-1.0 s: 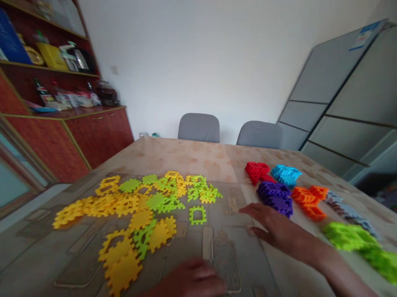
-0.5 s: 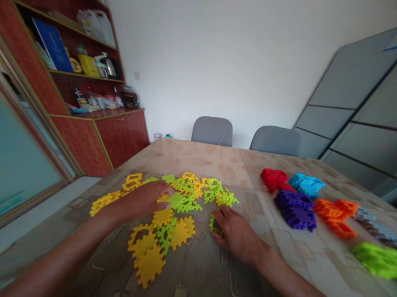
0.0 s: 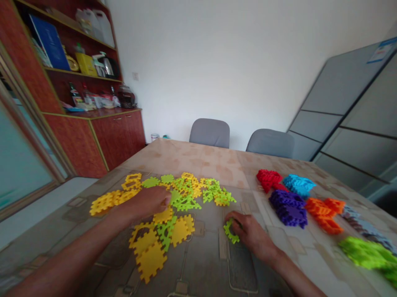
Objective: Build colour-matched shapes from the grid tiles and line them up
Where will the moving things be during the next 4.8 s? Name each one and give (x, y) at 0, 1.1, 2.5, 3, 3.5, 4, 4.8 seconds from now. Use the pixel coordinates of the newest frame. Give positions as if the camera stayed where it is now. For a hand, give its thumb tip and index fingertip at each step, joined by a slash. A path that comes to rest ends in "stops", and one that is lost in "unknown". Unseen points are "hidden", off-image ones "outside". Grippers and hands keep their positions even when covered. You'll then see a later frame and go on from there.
green square frame tile: (231, 231) (225, 238) (225, 238) (225, 238) hidden hidden hidden
green square frame tile: hidden hidden (203, 228) (225, 232) (219, 232) (225, 229) (225, 235)
left hand: (163, 205)/(164, 207) (154, 224)/(170, 216) (189, 236)/(217, 220) (211, 232)/(243, 224) (195, 196)/(203, 190) (191, 190)/(194, 185) (187, 189)/(189, 185)
right hand: (231, 221)/(226, 226) (232, 259)/(219, 229) (239, 220)/(234, 223) (246, 211)/(241, 211) (226, 249)/(209, 222) (221, 236)/(220, 208) (232, 253)/(218, 224)

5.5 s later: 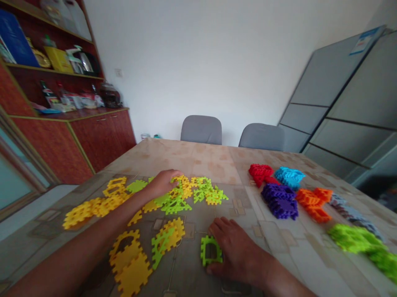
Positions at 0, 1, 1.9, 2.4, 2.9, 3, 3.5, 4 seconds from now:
left hand: (185, 181)/(185, 176) (198, 265)/(223, 230) (198, 258)/(226, 228) (175, 193)/(185, 183) unknown
right hand: (210, 276)/(209, 238) (234, 210)/(230, 208) (232, 216)/(227, 211) (220, 266)/(211, 227) (214, 282)/(205, 243) (212, 281)/(205, 242) (208, 273)/(204, 237) (210, 218)/(206, 199)

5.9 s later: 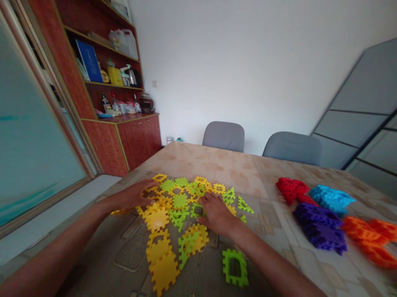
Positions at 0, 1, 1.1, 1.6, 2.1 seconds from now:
green square frame tile: (198, 211) (243, 250) (247, 257) (238, 266) (238, 268)
right hand: (198, 219)/(199, 208) (244, 259)/(237, 237) (247, 271)/(240, 245) outside/(231, 246) outside/(228, 251)

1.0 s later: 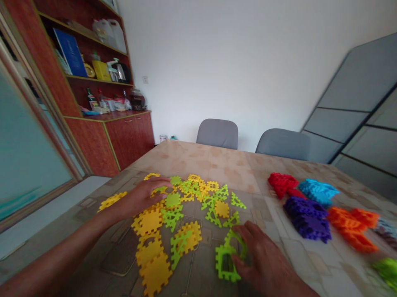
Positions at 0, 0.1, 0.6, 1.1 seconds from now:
green square frame tile: (236, 245) (240, 252) (230, 262) (230, 263)
left hand: (168, 193)/(173, 187) (174, 194)/(178, 188) (185, 199)/(190, 195) (184, 203)/(188, 196)
right hand: (236, 254)/(229, 233) (239, 266)/(232, 241) (233, 294)/(223, 242) outside/(221, 247)

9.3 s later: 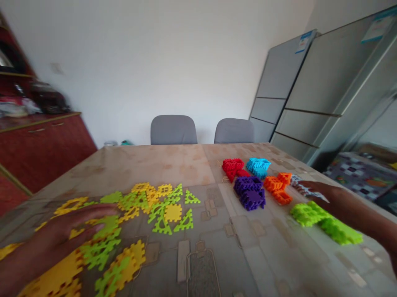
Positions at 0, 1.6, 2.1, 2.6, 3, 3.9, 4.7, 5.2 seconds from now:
solid green square tile: hidden (89, 211) (96, 216) (104, 220) (109, 223) (110, 198) (138, 228) (183, 278)
left hand: (101, 224)/(114, 214) (85, 222)/(101, 203) unknown
right hand: (310, 196)/(296, 186) (189, 211)/(181, 215) (190, 212)/(182, 212) (190, 212)/(182, 213) (193, 207)/(185, 211) (194, 198)/(189, 201) (208, 197)/(201, 194) (201, 206)/(196, 208)

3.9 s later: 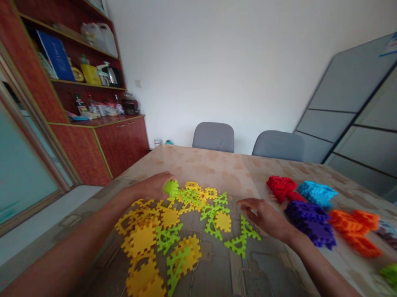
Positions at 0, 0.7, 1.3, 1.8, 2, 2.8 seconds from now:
solid green square tile: (171, 188) (197, 223) (243, 291) outside outside (261, 295)
left hand: (165, 197)/(176, 186) (192, 236)/(205, 212) (230, 284)/(234, 244) (161, 249)/(174, 233) (166, 250)/(180, 238) (177, 284)/(190, 253)
right hand: (243, 209)/(237, 210) (257, 212)/(247, 207) (251, 220)/(244, 220) outside/(228, 276) outside/(229, 278) outside/(249, 277)

